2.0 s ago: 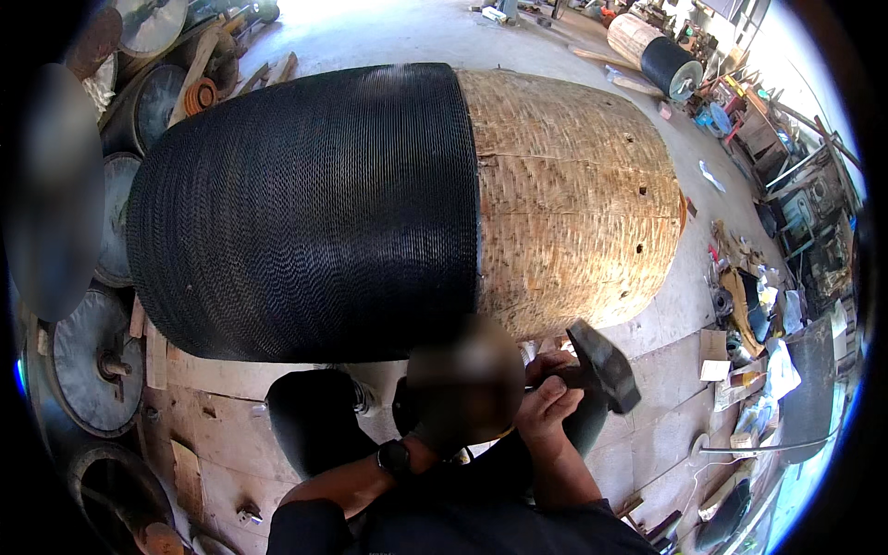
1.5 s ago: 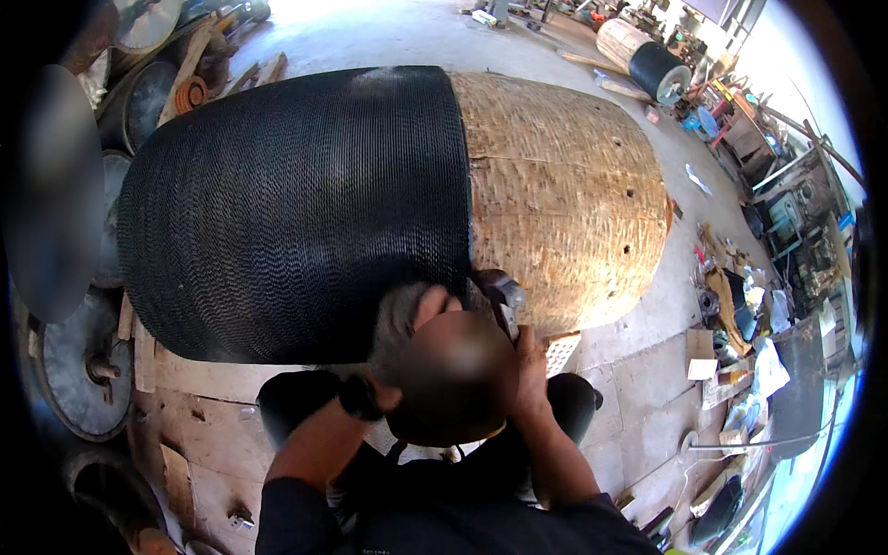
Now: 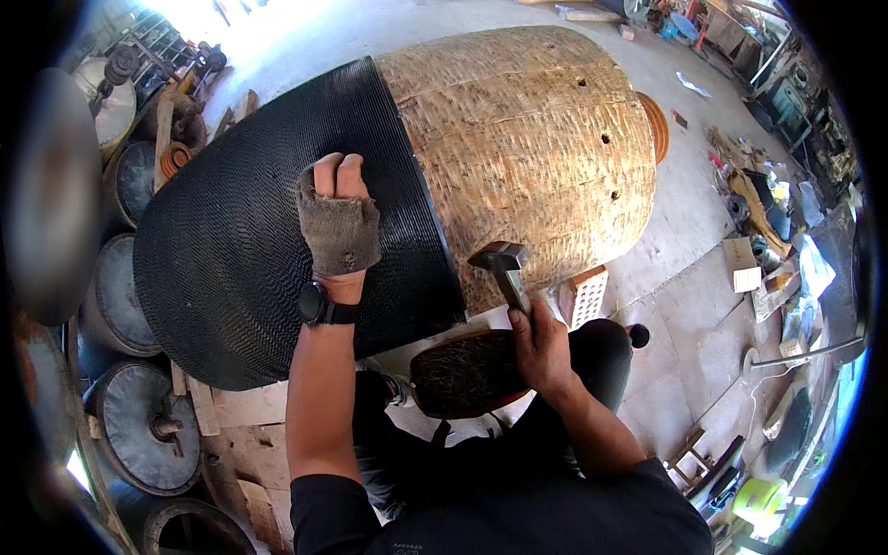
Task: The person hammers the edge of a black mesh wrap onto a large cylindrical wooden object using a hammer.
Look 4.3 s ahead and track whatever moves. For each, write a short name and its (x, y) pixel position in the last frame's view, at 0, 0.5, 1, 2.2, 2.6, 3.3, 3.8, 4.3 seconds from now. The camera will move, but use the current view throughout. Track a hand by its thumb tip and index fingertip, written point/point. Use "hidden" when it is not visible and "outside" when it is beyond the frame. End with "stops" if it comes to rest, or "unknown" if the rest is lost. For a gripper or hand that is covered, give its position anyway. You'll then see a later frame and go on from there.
steel hammer: (508, 277) (521, 284) (504, 288) (530, 291) (557, 309) (562, 319) (506, 276) (552, 303)
left hand: (352, 176)/(355, 156) (443, 273)/(444, 253) (440, 276)/(443, 246) (476, 314)/(459, 279) (510, 387)/(500, 370) (508, 378)/(503, 369) (500, 362)/(492, 339) (385, 238)/(385, 210)
right hand: (512, 314)/(524, 314) (525, 320)/(535, 327) (512, 324)/(523, 326) (523, 324)/(531, 313) (527, 324)/(530, 317) (530, 327)/(531, 318) (522, 313)/(528, 306) (538, 328)/(540, 325)

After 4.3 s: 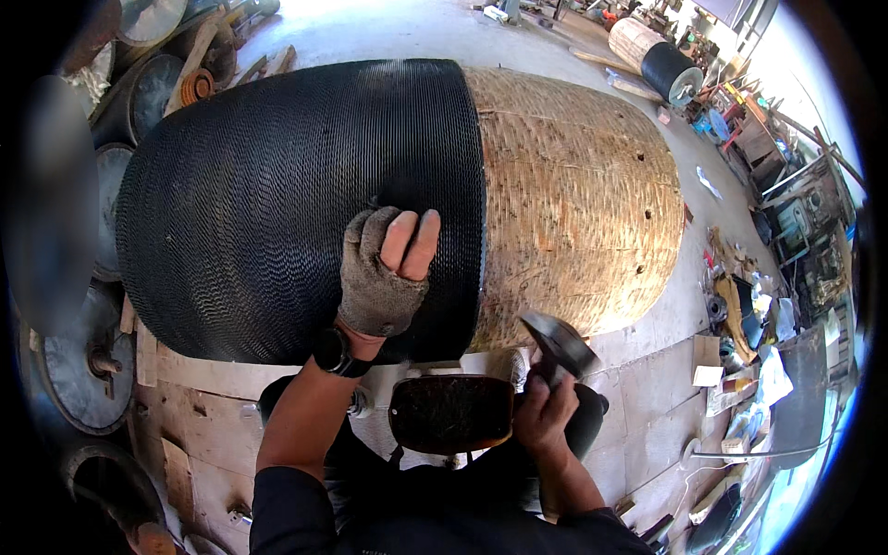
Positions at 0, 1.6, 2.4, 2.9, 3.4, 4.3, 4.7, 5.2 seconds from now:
steel hammer: (555, 354) (520, 363) (509, 356) (521, 364) (530, 362) (575, 437) (560, 407) (520, 345)
large wooden drum half wrapped in black mesh: (408, 208) (411, 232) stops
left hand: (414, 241)/(432, 213) (469, 346)/(472, 326) (471, 344)/(479, 311) (481, 346)/(483, 306) (481, 374)/(471, 334) (488, 442)/(486, 430) (496, 441)/(490, 432) (505, 437)/(502, 423)
right hand: (536, 375)/(537, 372) (515, 397)/(522, 397) (506, 393)/(516, 395) (513, 393)/(526, 388) (521, 398)/(534, 388) (523, 403)/(527, 396) (526, 400)/(532, 394) (515, 384)/(525, 379)

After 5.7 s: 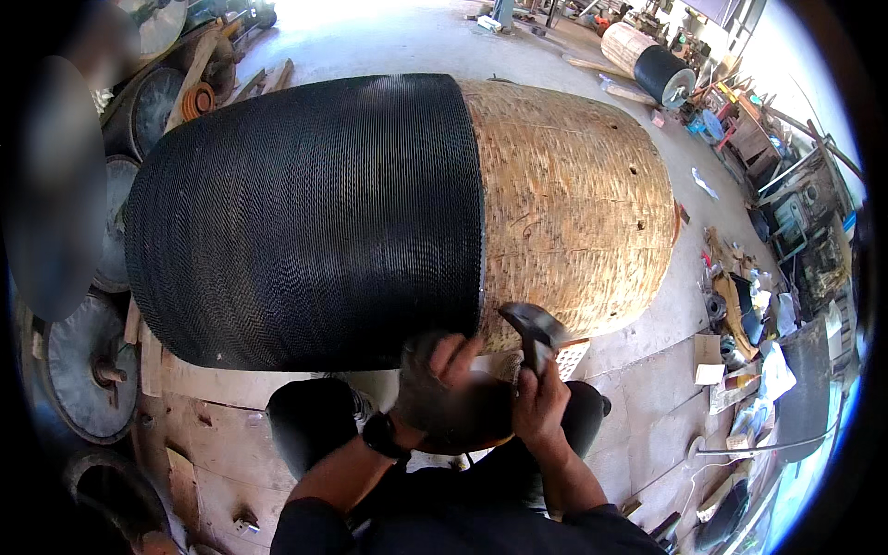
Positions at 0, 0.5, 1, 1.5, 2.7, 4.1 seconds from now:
steel hammer: (534, 337) (508, 321) (525, 338) (527, 369) (507, 350) (554, 377)
large wooden drum half wrapped in black mesh: (408, 221) (409, 222) (417, 234) (413, 244) stops
left hand: (477, 372)/(474, 347) (406, 251)/(420, 232) (398, 230)/(404, 217) (434, 273)/(444, 264) (480, 338)/(484, 299) (484, 438)/(482, 429)
right hand: (524, 372)/(532, 364) (518, 365)/(523, 350) (519, 372)/(529, 370) (523, 402)/(529, 405) (509, 389)/(522, 383) (526, 394)/(529, 387)

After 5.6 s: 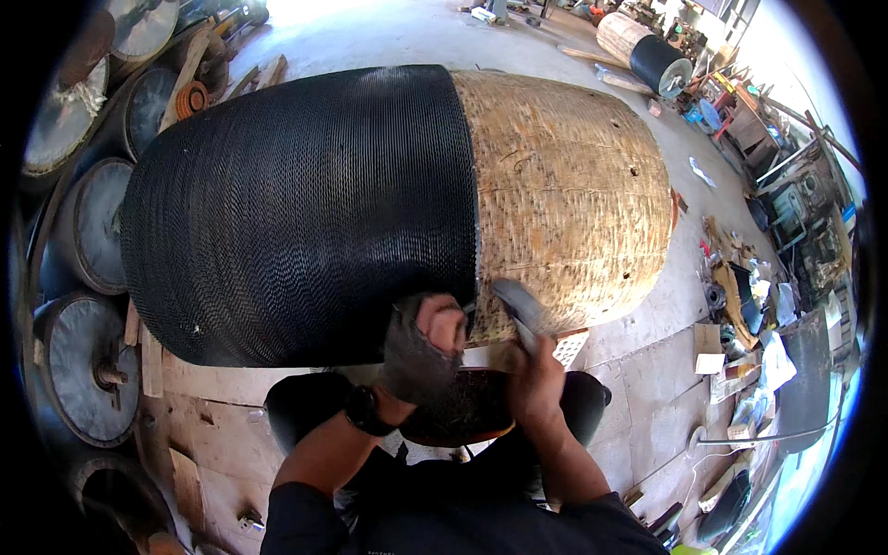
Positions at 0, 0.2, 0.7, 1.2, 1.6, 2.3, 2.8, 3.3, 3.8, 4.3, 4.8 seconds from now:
steel hammer: (522, 314) (547, 342) (499, 319) (519, 318) (521, 325) (522, 329) (513, 332) (510, 345) (507, 342) (575, 395) (506, 339)
small metal nail: (468, 308) (421, 235) (405, 227) (414, 214) hidden hidden hidden hidden hidden hidden hidden
left hand: (452, 329)/(458, 313) (412, 257)/(414, 240) (390, 242)/(394, 223) (399, 239)/(405, 227) (467, 414)/(468, 397) (469, 341)/(478, 327) (465, 337)/(468, 328) (481, 332)/(476, 314) (480, 416)/(478, 393) (482, 421)/(476, 412) (488, 425)/(483, 412)
right hand: (522, 353)/(528, 352) (524, 361)/(528, 352) (499, 357)/(516, 350) (514, 354)/(527, 360) (515, 357)/(527, 360) (517, 365)/(528, 368) (510, 369)/(521, 369) (507, 379)/(521, 372) (507, 381)/(519, 374) (528, 391)/(528, 386) (518, 381)/(523, 373)

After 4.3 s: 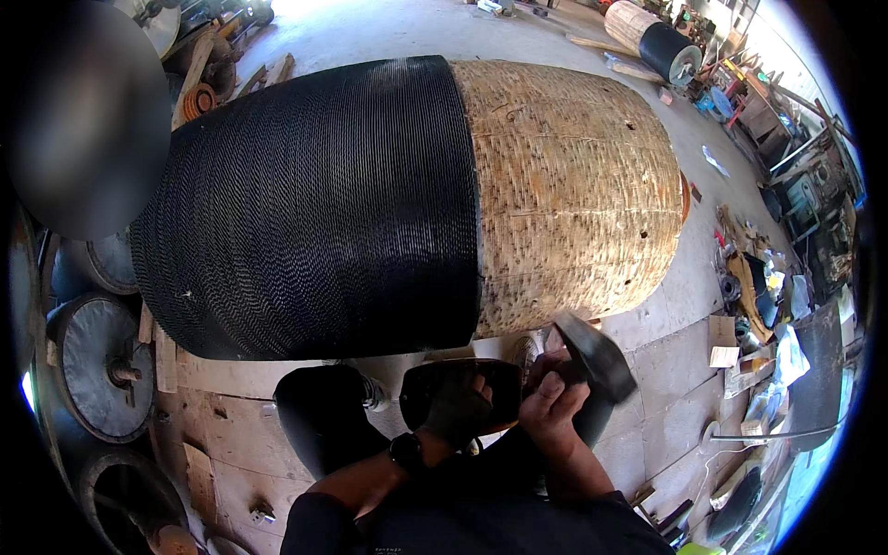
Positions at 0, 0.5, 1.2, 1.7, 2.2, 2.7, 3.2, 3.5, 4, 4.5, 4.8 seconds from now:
steel hammer: (588, 365) (512, 306) (519, 308) (566, 352) (533, 321) (520, 336) (517, 346) (514, 345) (505, 351) (519, 363) (521, 369)
large wooden drum half wrapped in black mesh: (412, 205) (412, 205) (413, 207) (414, 209) (420, 225) (446, 245) stops
left hand: (488, 402)/(482, 393) (493, 405)/(488, 390) (419, 244)/(427, 222) (414, 229)/(428, 205) (408, 220)/(423, 199) (433, 254)/(447, 227) (472, 341)/(483, 313) (477, 342)/(486, 306) (480, 341)/(474, 294) (475, 370)/(469, 340) (475, 423)/(475, 404)
right hand: (536, 361)/(536, 356) (525, 352)/(531, 344) (524, 349)/(531, 348) (527, 357)/(534, 350) (523, 357)/(531, 340) (520, 374)/(532, 372) (520, 383)/(529, 379) (517, 385)/(527, 378) (508, 387)/(524, 379) (512, 390)/(524, 378) (513, 392)/(523, 381)

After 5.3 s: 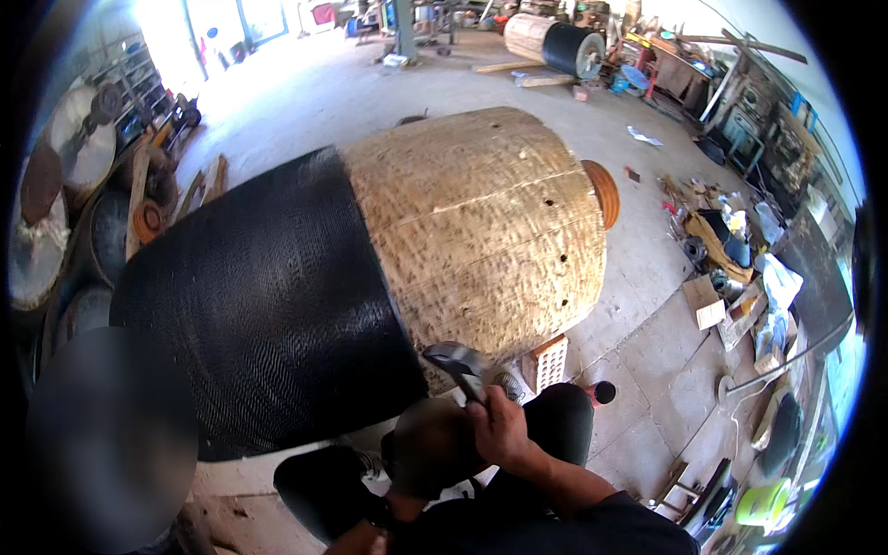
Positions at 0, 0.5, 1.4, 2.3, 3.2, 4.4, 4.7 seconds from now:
steel hammer: (462, 372) (485, 372) (476, 350) (492, 358) (478, 353) (479, 385) (474, 385)
large wooden drum half wrapped in black mesh: (364, 277) (367, 283) (360, 295) (353, 297) (349, 293) (399, 323) (399, 323)
left hand: (454, 442)/(454, 424) (361, 322)/(361, 299) (358, 301)/(360, 278) (359, 299)/(363, 277) (356, 291)/(362, 266) (429, 386)/(429, 358) (438, 391)/(432, 356)
right hand: (476, 406)/(480, 393) (486, 407)/(493, 394) (486, 390)/(490, 383) (495, 397)/(499, 394) (490, 390)/(496, 374) (490, 418)/(501, 413) (488, 418)/(497, 410)

